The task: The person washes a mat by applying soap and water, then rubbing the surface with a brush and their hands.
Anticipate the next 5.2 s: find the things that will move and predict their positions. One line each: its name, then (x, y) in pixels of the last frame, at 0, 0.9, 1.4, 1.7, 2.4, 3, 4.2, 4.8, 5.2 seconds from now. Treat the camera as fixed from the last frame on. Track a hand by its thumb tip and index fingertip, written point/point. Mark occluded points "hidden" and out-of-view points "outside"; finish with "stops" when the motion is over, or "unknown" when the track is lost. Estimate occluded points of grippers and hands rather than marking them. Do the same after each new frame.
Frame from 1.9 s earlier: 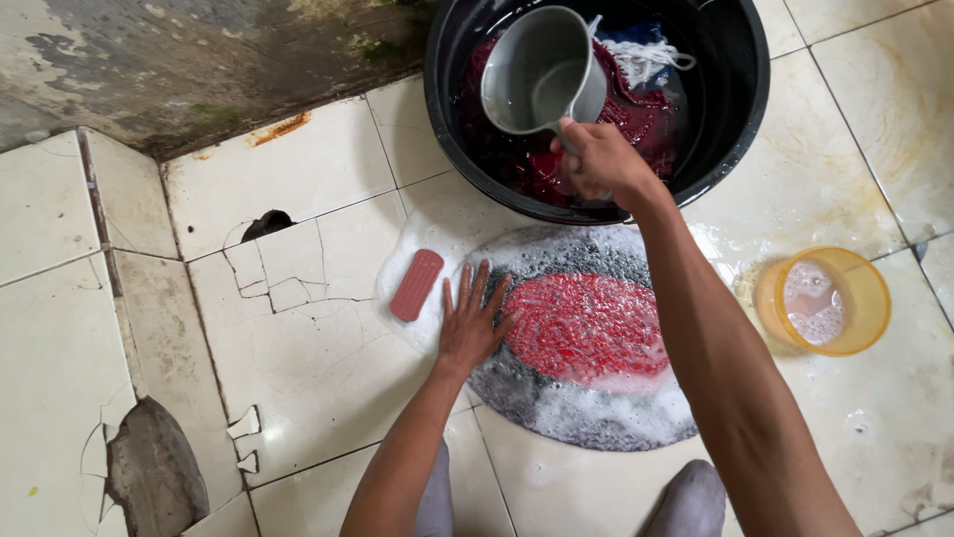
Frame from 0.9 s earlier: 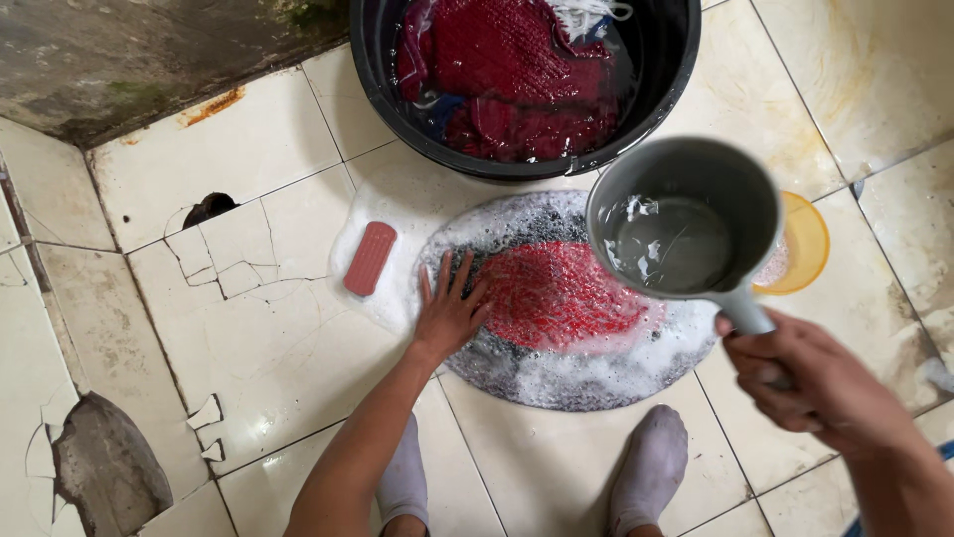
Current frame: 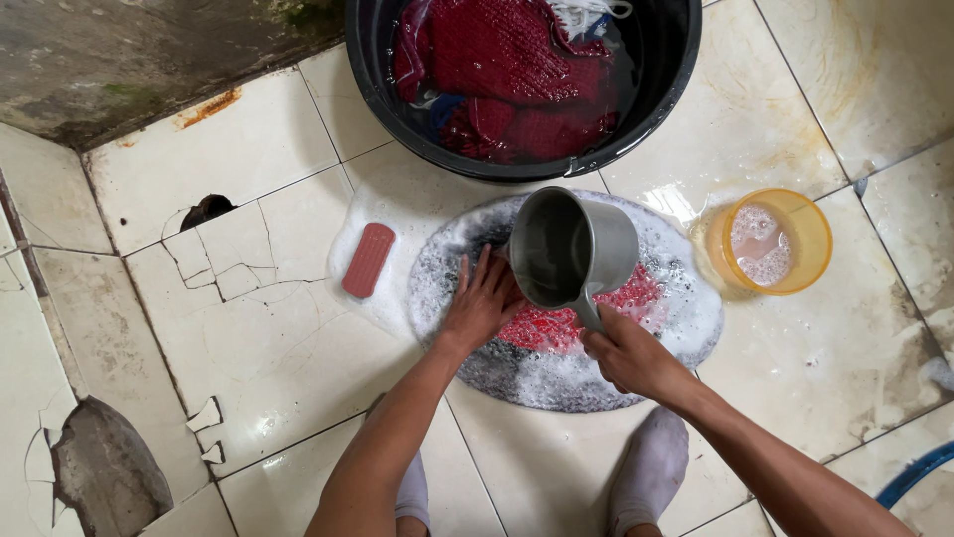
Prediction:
gray plastic water dipper: (572, 251) (575, 259) (601, 268) (625, 277) (692, 278) (706, 274) (723, 150) (507, 71) (502, 79)
left hand: (523, 304)/(514, 268) (515, 308)/(511, 269) (523, 307)/(519, 268) (516, 309)/(519, 270) (540, 317)/(546, 275) (585, 372)/(606, 336) (520, 295)/(512, 251) stops
right hand: (585, 333)/(581, 332) (618, 353)/(616, 345) (655, 366)/(666, 367) (682, 378)/(682, 368) (731, 386)/(745, 390) (739, 384)/(756, 387) (716, 289)/(730, 289) (535, 137)/(555, 117) (520, 159)/(542, 129)

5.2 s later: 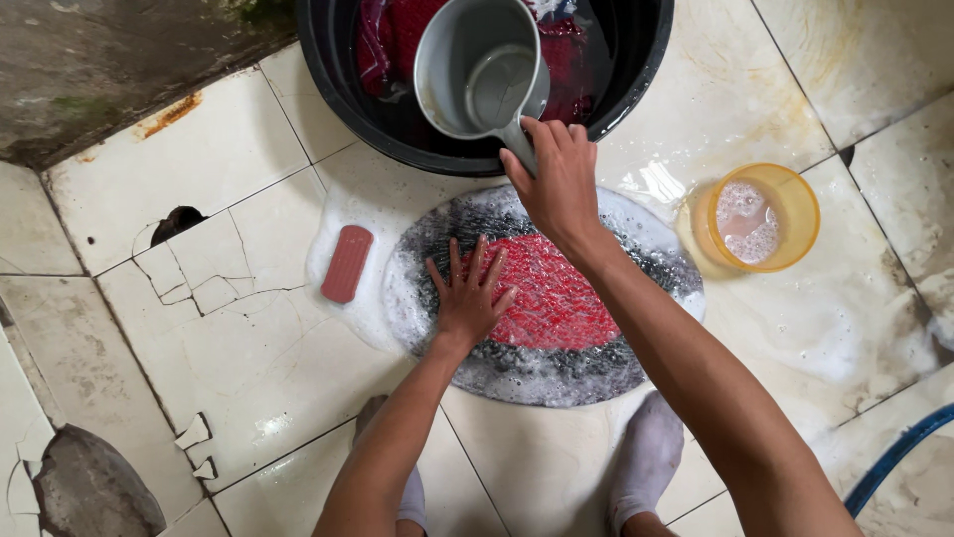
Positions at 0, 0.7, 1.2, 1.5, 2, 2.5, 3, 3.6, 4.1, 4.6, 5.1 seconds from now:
left hand: (512, 293)/(501, 250) (516, 289)/(513, 251) (512, 317)/(506, 275) (466, 282)/(446, 243) (517, 290)/(511, 248) (478, 241)/(459, 204) (480, 230)/(462, 191) (499, 250)/(495, 213) (456, 237)/(434, 199) (506, 319)/(502, 275) (438, 280)/(415, 239)
right hand: (505, 156)/(525, 121) (558, 245)/(557, 240) (547, 335)/(542, 299) (619, 276)/(630, 243) (525, 269)/(518, 235) (578, 217)/(594, 185) (554, 216)/(565, 183) (497, 233)/(496, 198) (599, 206)/(619, 174) (528, 299)/(525, 260) (647, 277)/(668, 245)

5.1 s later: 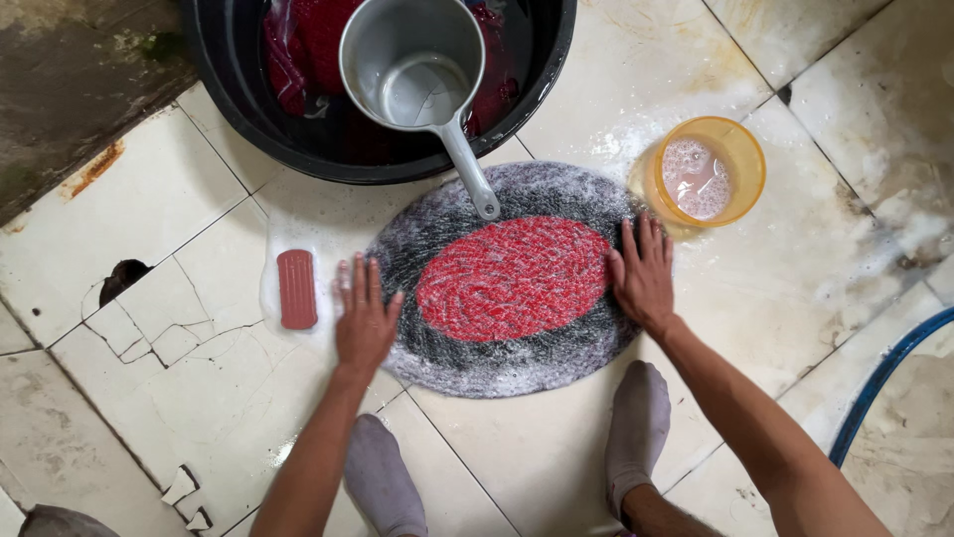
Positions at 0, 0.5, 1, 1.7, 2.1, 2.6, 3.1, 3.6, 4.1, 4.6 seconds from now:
left hand: (401, 292)/(370, 254) (492, 354)/(483, 307) (406, 305)/(374, 268) (511, 358)/(499, 313) (386, 302)/(357, 262) (514, 385)/(511, 337) (413, 309)/(382, 270) (515, 379)/(518, 335) (423, 321)/(398, 279) (489, 362)/(487, 317)
right hand: (607, 253)/(623, 218) (524, 327)/(512, 291) (595, 276)/(597, 238) (513, 328)/(504, 290) (515, 329)/(504, 291) (515, 328)/(506, 290) (518, 326)/(505, 294) (524, 330)/(511, 296) (596, 282)/(602, 246) (521, 349)/(514, 305)

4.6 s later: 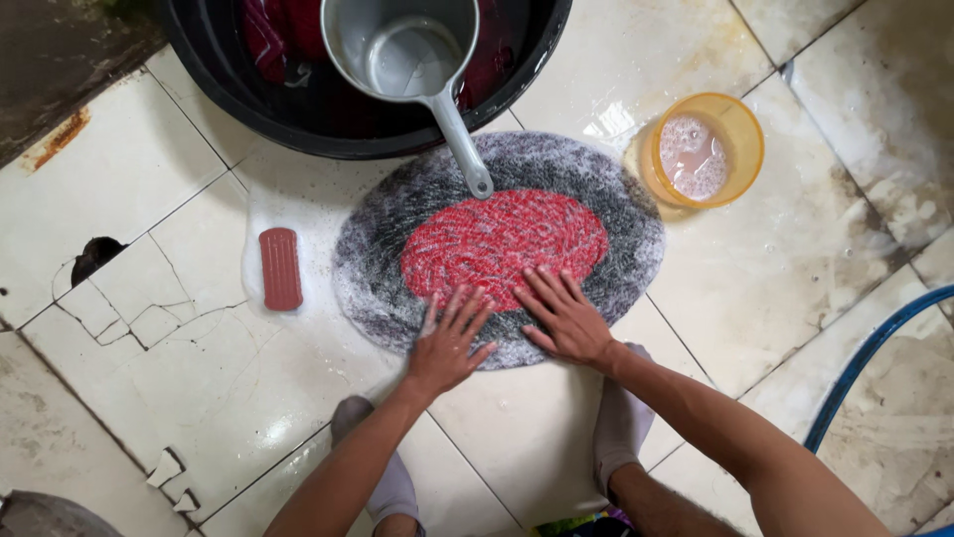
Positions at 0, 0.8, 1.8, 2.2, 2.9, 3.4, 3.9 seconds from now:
reddish scrub brush: (280, 268) (280, 268) (280, 268) (280, 268) (280, 251) (484, 286) (417, 260)
left hand: (492, 343)/(491, 298) (456, 270)/(441, 227) (376, 252)/(353, 210) (480, 326)/(480, 280) (312, 268)/(265, 238) (495, 313)/(509, 278) (425, 289)/(444, 253)
right hand: (525, 330)/(519, 285) (511, 258)/(508, 219) (515, 230)/(513, 192) (497, 270)/(488, 235) (499, 272)/(488, 239) (505, 272)/(486, 236) (504, 266)/(485, 235)

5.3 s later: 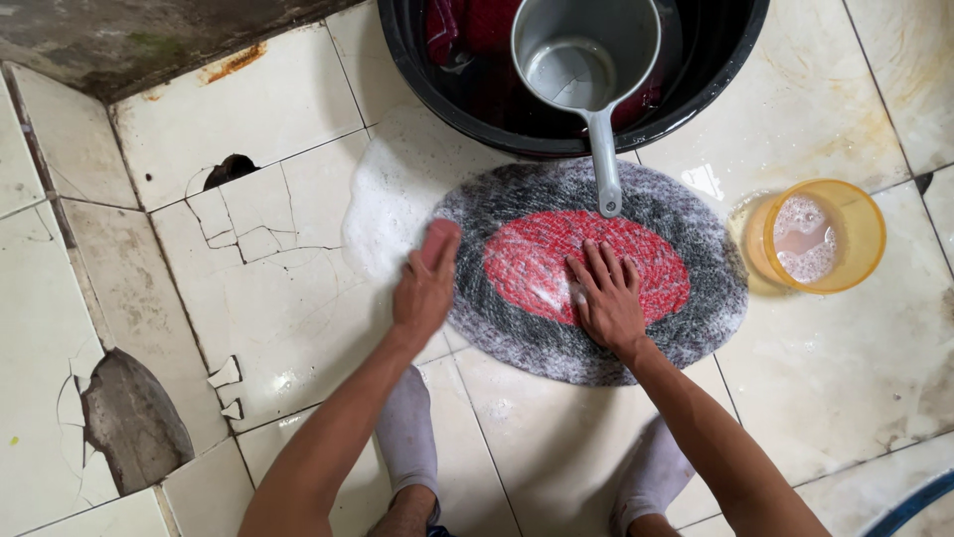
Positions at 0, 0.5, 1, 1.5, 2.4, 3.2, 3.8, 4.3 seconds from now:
reddish scrub brush: (437, 246) (496, 319) (376, 223) (534, 305) (493, 244) (487, 211) (471, 241) (434, 221)
left hand: (451, 274)/(459, 237) (485, 340)/(517, 320) (393, 252)/(399, 221) (523, 330)/(554, 308) (494, 273)/(517, 240) (479, 241)/(502, 218) (475, 273)/(491, 243) (437, 248)/(449, 221)
right hand: (578, 292)/(571, 255) (578, 290)/(573, 254) (576, 291)/(572, 256) (577, 287)/(572, 256) (581, 283)/(580, 255) (591, 277)/(590, 255) stops

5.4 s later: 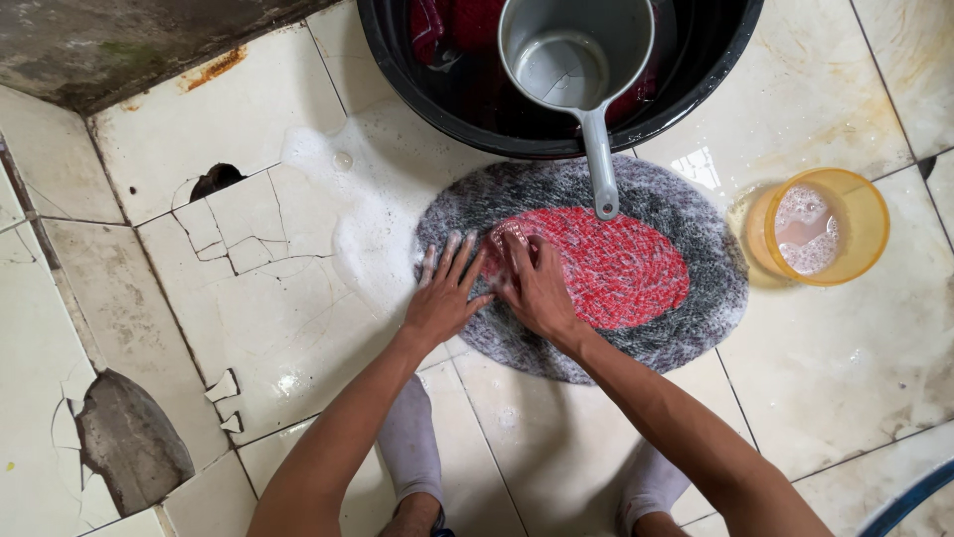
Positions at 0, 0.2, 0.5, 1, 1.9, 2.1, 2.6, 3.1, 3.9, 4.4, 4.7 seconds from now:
reddish scrub brush: (504, 251) (504, 254) (486, 241) (564, 195) (554, 187) (509, 200) (560, 190) (476, 233) (571, 179) (561, 194) (633, 179)
left hand: (490, 301)/(481, 249) (495, 318)/(482, 265) (498, 334)/(473, 256) (496, 337)/(476, 254) (497, 335)/(477, 258) (498, 344)/(473, 268) (496, 354)/(472, 278) stops
right hand: (496, 286)/(510, 234) (501, 291)/(506, 239) (485, 273)/(474, 234) (560, 214)/(548, 187) (549, 207)/(543, 177) (503, 218)/(513, 204) (560, 219)/(546, 186) (467, 252)/(474, 231) (569, 201)/(571, 162) (563, 224)/(551, 195) (618, 196)/(624, 164)

